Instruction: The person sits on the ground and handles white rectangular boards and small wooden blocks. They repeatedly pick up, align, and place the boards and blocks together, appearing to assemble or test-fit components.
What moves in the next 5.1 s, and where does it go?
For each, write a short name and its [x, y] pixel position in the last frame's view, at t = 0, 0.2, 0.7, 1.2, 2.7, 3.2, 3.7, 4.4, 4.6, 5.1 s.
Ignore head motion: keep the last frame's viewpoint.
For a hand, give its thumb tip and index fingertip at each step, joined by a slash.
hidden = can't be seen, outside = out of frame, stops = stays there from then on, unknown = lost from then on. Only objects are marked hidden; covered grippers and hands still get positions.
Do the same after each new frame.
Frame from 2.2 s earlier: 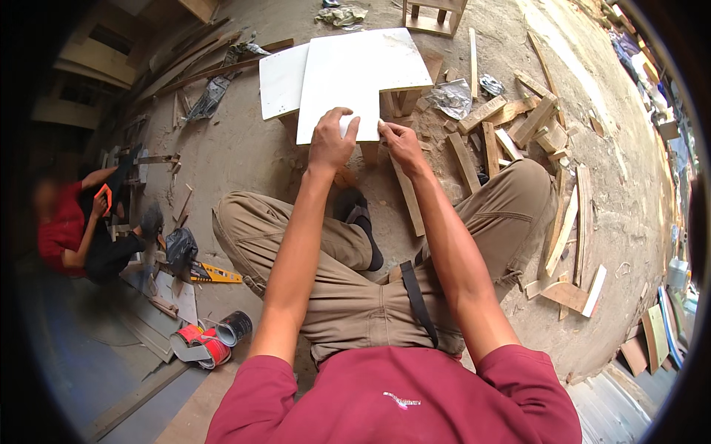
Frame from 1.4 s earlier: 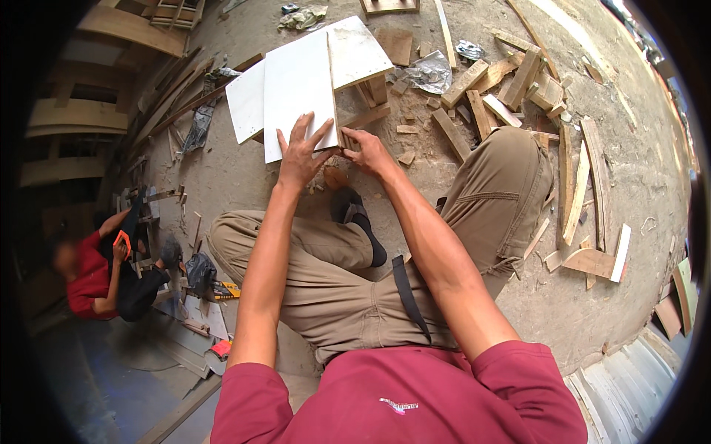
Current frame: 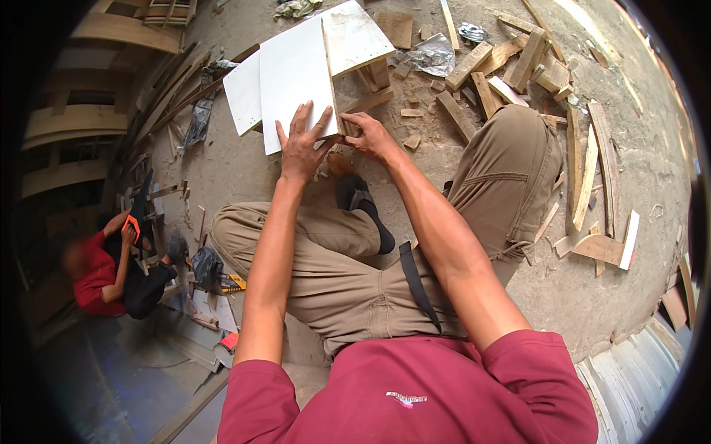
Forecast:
right hand: [344, 140]/[341, 115] [343, 141]/[341, 116] [347, 150]/[354, 112] [362, 132]/[375, 116] [342, 139]/[339, 111] stops

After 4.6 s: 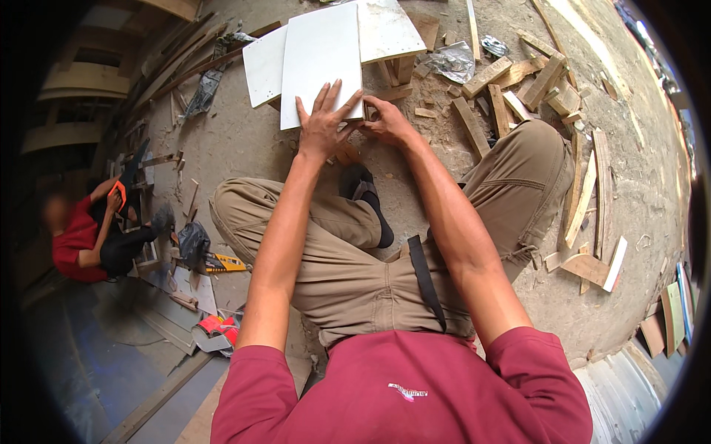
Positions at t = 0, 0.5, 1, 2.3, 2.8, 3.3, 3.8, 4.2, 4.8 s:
long light wooden batten: [499, 111] [499, 111] [499, 111] [499, 111] [509, 135] [500, 128] [486, 130] [477, 120] [477, 120]
right hand: [356, 125]/[358, 99] [358, 124]/[358, 101] [362, 126]/[366, 94] [406, 120]/[412, 103] [505, 179]/[519, 181] [489, 176]/[508, 175] [470, 167]/[473, 166] [505, 161]/[506, 162] [504, 174]/[509, 166]

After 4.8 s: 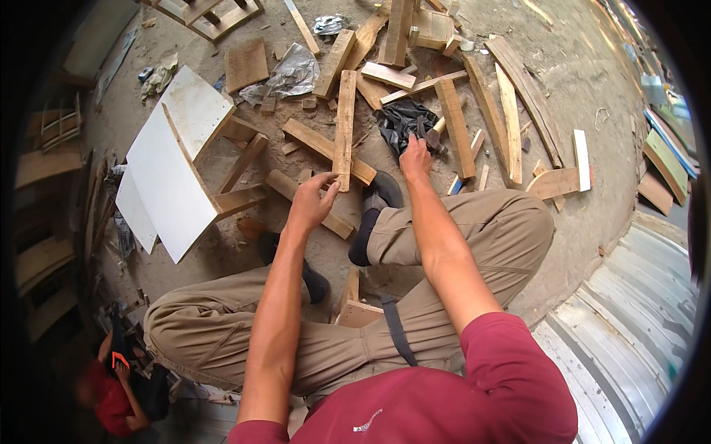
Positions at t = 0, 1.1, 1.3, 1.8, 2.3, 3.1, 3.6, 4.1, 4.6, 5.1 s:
claw hammer with wooden handle: [437, 130] [437, 130] [437, 130] [435, 132] [439, 123] [463, 89] [396, 69] [377, 79] [341, 73] [252, 104]
small metal nails: hidden [397, 117] [364, 136] [356, 146] [340, 147] [187, 205] [207, 190] [210, 195] [197, 200] [203, 202]
brown wooden batten: [455, 128] [455, 128] [455, 128] [455, 128] [455, 128] [410, 123] [380, 139] stops
left hand: [338, 184]/[336, 174] [354, 165]/[348, 155] [359, 147]/[353, 141] [350, 154]/[350, 152] [332, 150]/[340, 144] [191, 200]/[188, 193] [215, 193]/[209, 186] [215, 200]/[211, 192] [198, 201]/[197, 199] [206, 200]/[209, 197]
right hand: [411, 150]/[412, 137] [399, 115]/[395, 117] [374, 121]/[367, 122] [436, 123]/[432, 116] [434, 128]/[433, 125] [452, 87]/[459, 93] [385, 68]/[400, 72] [367, 83]/[381, 75] [332, 75]/[350, 69] [252, 110]/[270, 97]

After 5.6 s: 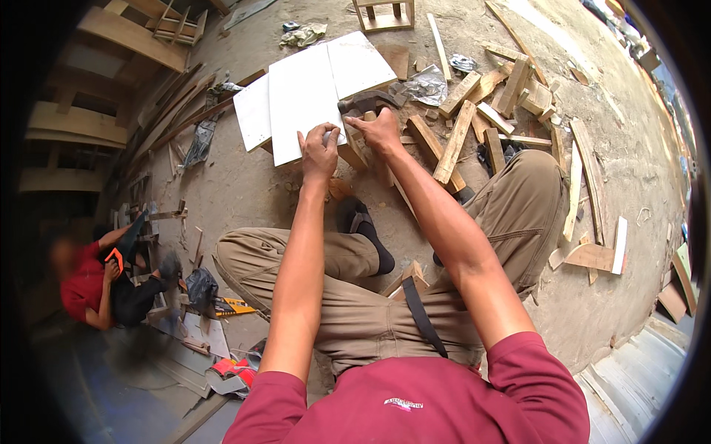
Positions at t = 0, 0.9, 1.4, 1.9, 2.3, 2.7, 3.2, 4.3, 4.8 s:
white rectangular board: [304, 101] [303, 103] [303, 100] [305, 103] [303, 104] [313, 99] [308, 95] [289, 105] [211, 138]
square wooden leg block: [353, 154] [353, 154] [353, 154] [353, 154] [353, 154] [353, 154] [353, 154] [355, 146] [335, 112]
claw hammer with wooden handle: [370, 112] [369, 128] [369, 125] [373, 123] [373, 128] [381, 124] [383, 117] [409, 160] [409, 160]
left hand: [337, 130]/[336, 129] [337, 129]/[336, 128] [329, 126]/[331, 126] [302, 185]/[313, 181] [251, 136]/[277, 147] [274, 124]/[295, 127] [290, 148]/[318, 153] [297, 139]/[305, 146] [214, 174]/[224, 182]
right hand: [346, 119]/[374, 120] [356, 133]/[364, 128] [343, 126]/[353, 131] [350, 123]/[364, 129] [352, 127]/[362, 133] [364, 124]/[372, 126] [365, 117]/[374, 121] [348, 152]/[356, 132] [355, 69]/[351, 75]

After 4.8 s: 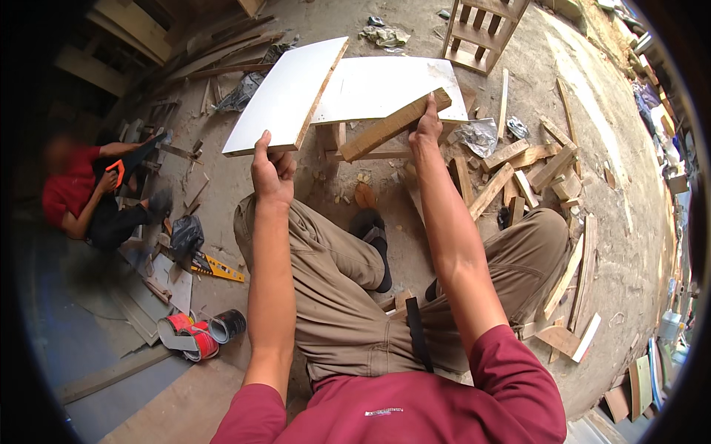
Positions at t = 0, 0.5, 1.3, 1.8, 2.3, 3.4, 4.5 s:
white rectangular board: [287, 97] [282, 101] [325, 109] [357, 114] [364, 117] stops
square wooden leg block: [394, 124] [390, 139] [396, 181] [391, 193] [391, 187] [388, 189] [390, 195]
left hand: [267, 133]/[273, 146] [276, 136]/[281, 150] [319, 139]/[315, 161] [364, 148]/[364, 159] [369, 154]/[368, 170] [375, 166]/[365, 173] [375, 167]/[369, 174]
right hand: [433, 95]/[424, 97] [435, 122]/[426, 130] [390, 176]/[399, 159] [392, 203]/[392, 177] [396, 194]/[393, 167] [391, 185]/[393, 160] [388, 166]/[389, 162]

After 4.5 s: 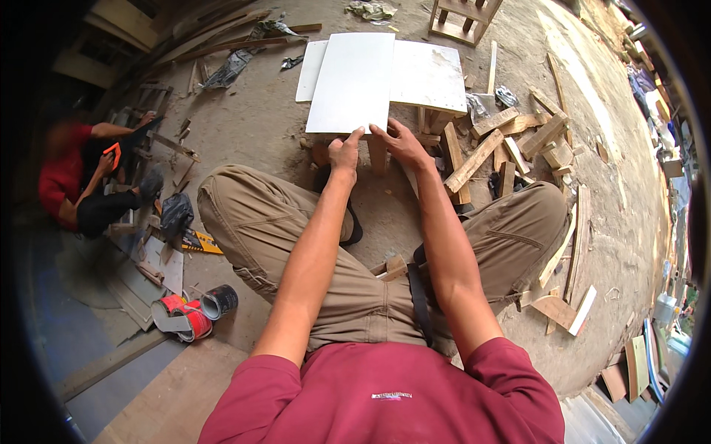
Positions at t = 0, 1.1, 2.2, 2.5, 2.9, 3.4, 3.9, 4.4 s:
left hand: [362, 128]/[357, 136] [353, 139]/[345, 149] [351, 133]/[345, 146] [355, 133]/[348, 146] [359, 133]/[350, 147] [363, 132]/[355, 149] [360, 133]/[352, 152] [384, 150]/[378, 122]
right hand: [375, 126]/[376, 125] [370, 159]/[373, 134] [366, 158]/[382, 135] [374, 153]/[387, 137] [373, 149]/[384, 136] [374, 146]/[383, 132] [381, 155]/[388, 134] [385, 152]/[389, 127]

